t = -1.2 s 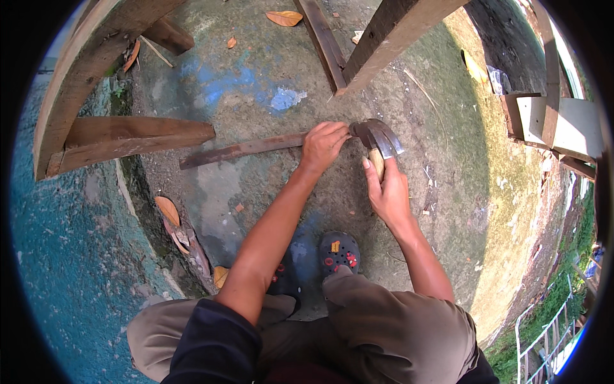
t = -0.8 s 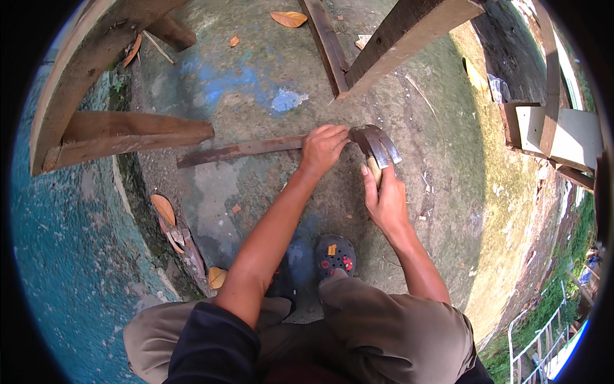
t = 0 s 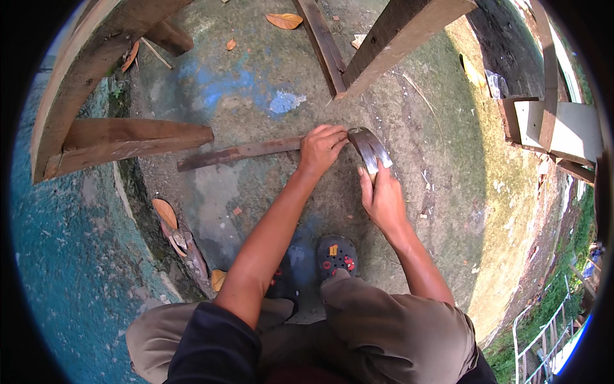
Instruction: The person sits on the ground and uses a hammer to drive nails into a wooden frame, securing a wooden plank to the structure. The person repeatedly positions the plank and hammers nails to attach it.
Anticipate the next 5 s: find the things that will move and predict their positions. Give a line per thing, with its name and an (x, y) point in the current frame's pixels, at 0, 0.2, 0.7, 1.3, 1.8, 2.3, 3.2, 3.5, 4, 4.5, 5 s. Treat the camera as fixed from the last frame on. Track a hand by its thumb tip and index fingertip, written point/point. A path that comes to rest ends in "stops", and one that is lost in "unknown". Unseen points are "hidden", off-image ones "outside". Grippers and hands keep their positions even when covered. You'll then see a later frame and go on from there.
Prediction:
claw hammer with wooden handle: (371, 161) (362, 146) (211, 113) (351, 150) (375, 151) (370, 156) (378, 157) (373, 153) (366, 155) (369, 153) (382, 154)
left hand: (345, 141)/(345, 134) (339, 139)/(339, 132) (339, 143)/(340, 130) (342, 148)/(338, 133) (345, 140)/(344, 134) (343, 140)/(345, 134) (345, 143)/(344, 128) (342, 146)/(342, 128) (341, 146)/(341, 129) (341, 143)/(341, 126) (332, 145)/(329, 128)
right hand: (363, 172)/(373, 163) (357, 160)/(370, 156) (205, 142)/(224, 139) (344, 170)/(350, 161) (367, 165)/(374, 158) (361, 169)/(370, 157) (367, 171)/(377, 155) (366, 168)/(373, 157) (361, 170)/(372, 156) (360, 163)/(370, 152) (371, 169)/(378, 161)

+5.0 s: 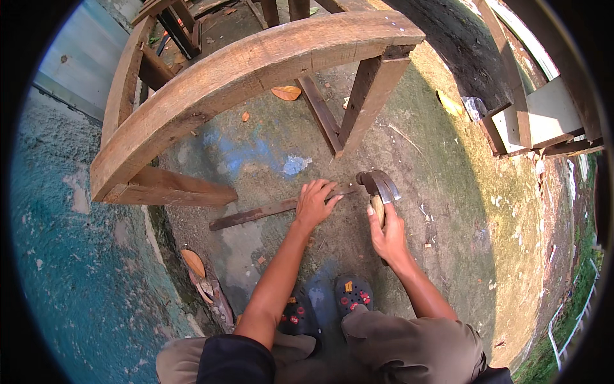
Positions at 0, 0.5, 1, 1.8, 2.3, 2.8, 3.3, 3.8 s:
claw hammer with wooden handle: (378, 198) (368, 197) (366, 195) (369, 196) (367, 190) (371, 186) (363, 185) (365, 188)
right hand: (371, 212)/(376, 205) (363, 210)/(370, 201) (362, 208)/(371, 200) (361, 208)/(368, 200) (362, 202)/(369, 195) stops

